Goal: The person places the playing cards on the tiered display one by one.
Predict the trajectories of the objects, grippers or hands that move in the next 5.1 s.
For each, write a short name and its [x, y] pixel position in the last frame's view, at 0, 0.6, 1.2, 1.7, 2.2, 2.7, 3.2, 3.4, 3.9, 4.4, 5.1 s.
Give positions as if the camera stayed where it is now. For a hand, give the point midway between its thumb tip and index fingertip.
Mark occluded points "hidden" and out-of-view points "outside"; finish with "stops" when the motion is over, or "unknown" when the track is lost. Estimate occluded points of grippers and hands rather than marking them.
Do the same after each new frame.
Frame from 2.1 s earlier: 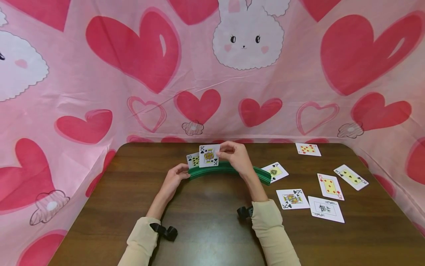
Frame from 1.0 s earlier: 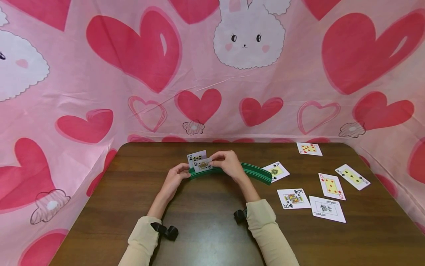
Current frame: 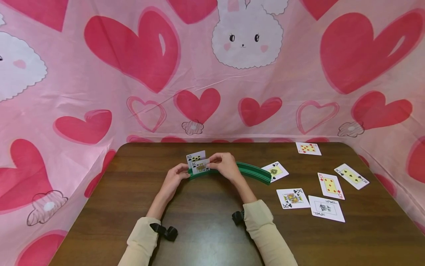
ace of spades playing card: [274, 172] [274, 172] [274, 172] [274, 172] [274, 172] [274, 172] [279, 172] [281, 171] [283, 164] [284, 156] [287, 152]
right hand: [207, 164] [230, 157] [263, 154] [280, 160] [283, 166] [281, 172] [287, 174] [289, 174] [293, 158] [295, 154] [298, 150]

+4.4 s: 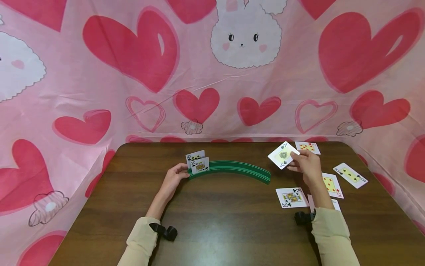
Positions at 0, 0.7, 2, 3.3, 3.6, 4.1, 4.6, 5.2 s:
ace of spades playing card: [284, 155] [286, 151] [268, 133] [234, 142] [228, 146] [224, 149] [222, 152] [220, 154]
right hand: [294, 153] [297, 149] [277, 131] [241, 139] [235, 142] [229, 146] [228, 148] [226, 151]

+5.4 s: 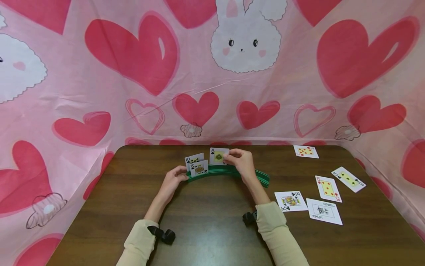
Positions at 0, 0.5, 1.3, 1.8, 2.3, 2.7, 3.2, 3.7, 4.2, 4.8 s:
right hand: [224, 154] [223, 155] [222, 157] [222, 157] [242, 157] [267, 163] [289, 176] [292, 190] [292, 195] [293, 204]

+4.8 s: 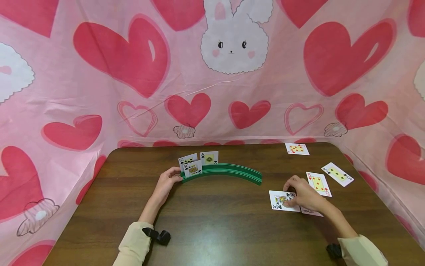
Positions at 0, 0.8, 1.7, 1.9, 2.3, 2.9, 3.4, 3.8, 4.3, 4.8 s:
king of clubs playing card: [284, 201] [289, 183] [281, 170] [279, 169] [273, 166] [261, 161] [252, 159] [245, 158] [237, 157] [229, 157]
right hand: [285, 200] [293, 183] [288, 169] [286, 167] [279, 164] [267, 160] [259, 158] [251, 157] [242, 156] [234, 155]

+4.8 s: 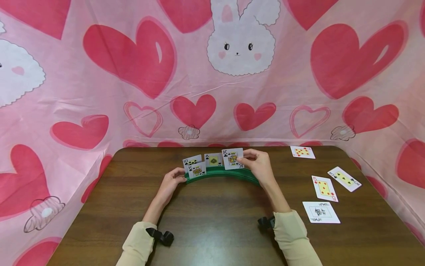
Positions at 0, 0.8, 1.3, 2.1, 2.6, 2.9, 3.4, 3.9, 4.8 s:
king of clubs playing card: [233, 159] [225, 162] [222, 164] [218, 166] stops
right hand: [239, 157] [231, 162] [228, 164] [225, 166] [224, 167] [224, 169] [223, 168] [227, 164] [272, 153]

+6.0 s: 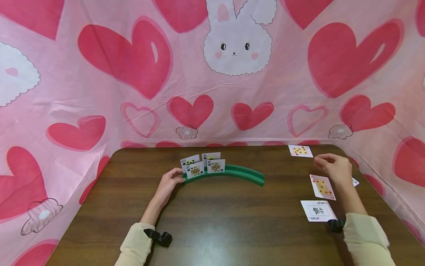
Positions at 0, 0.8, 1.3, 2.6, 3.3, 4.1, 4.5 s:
black eight playing card with yellow centre: [354, 181] [354, 181] [342, 178] hidden [344, 172] [340, 168] [336, 167]
right hand: [319, 158] [347, 167] [353, 170] unknown

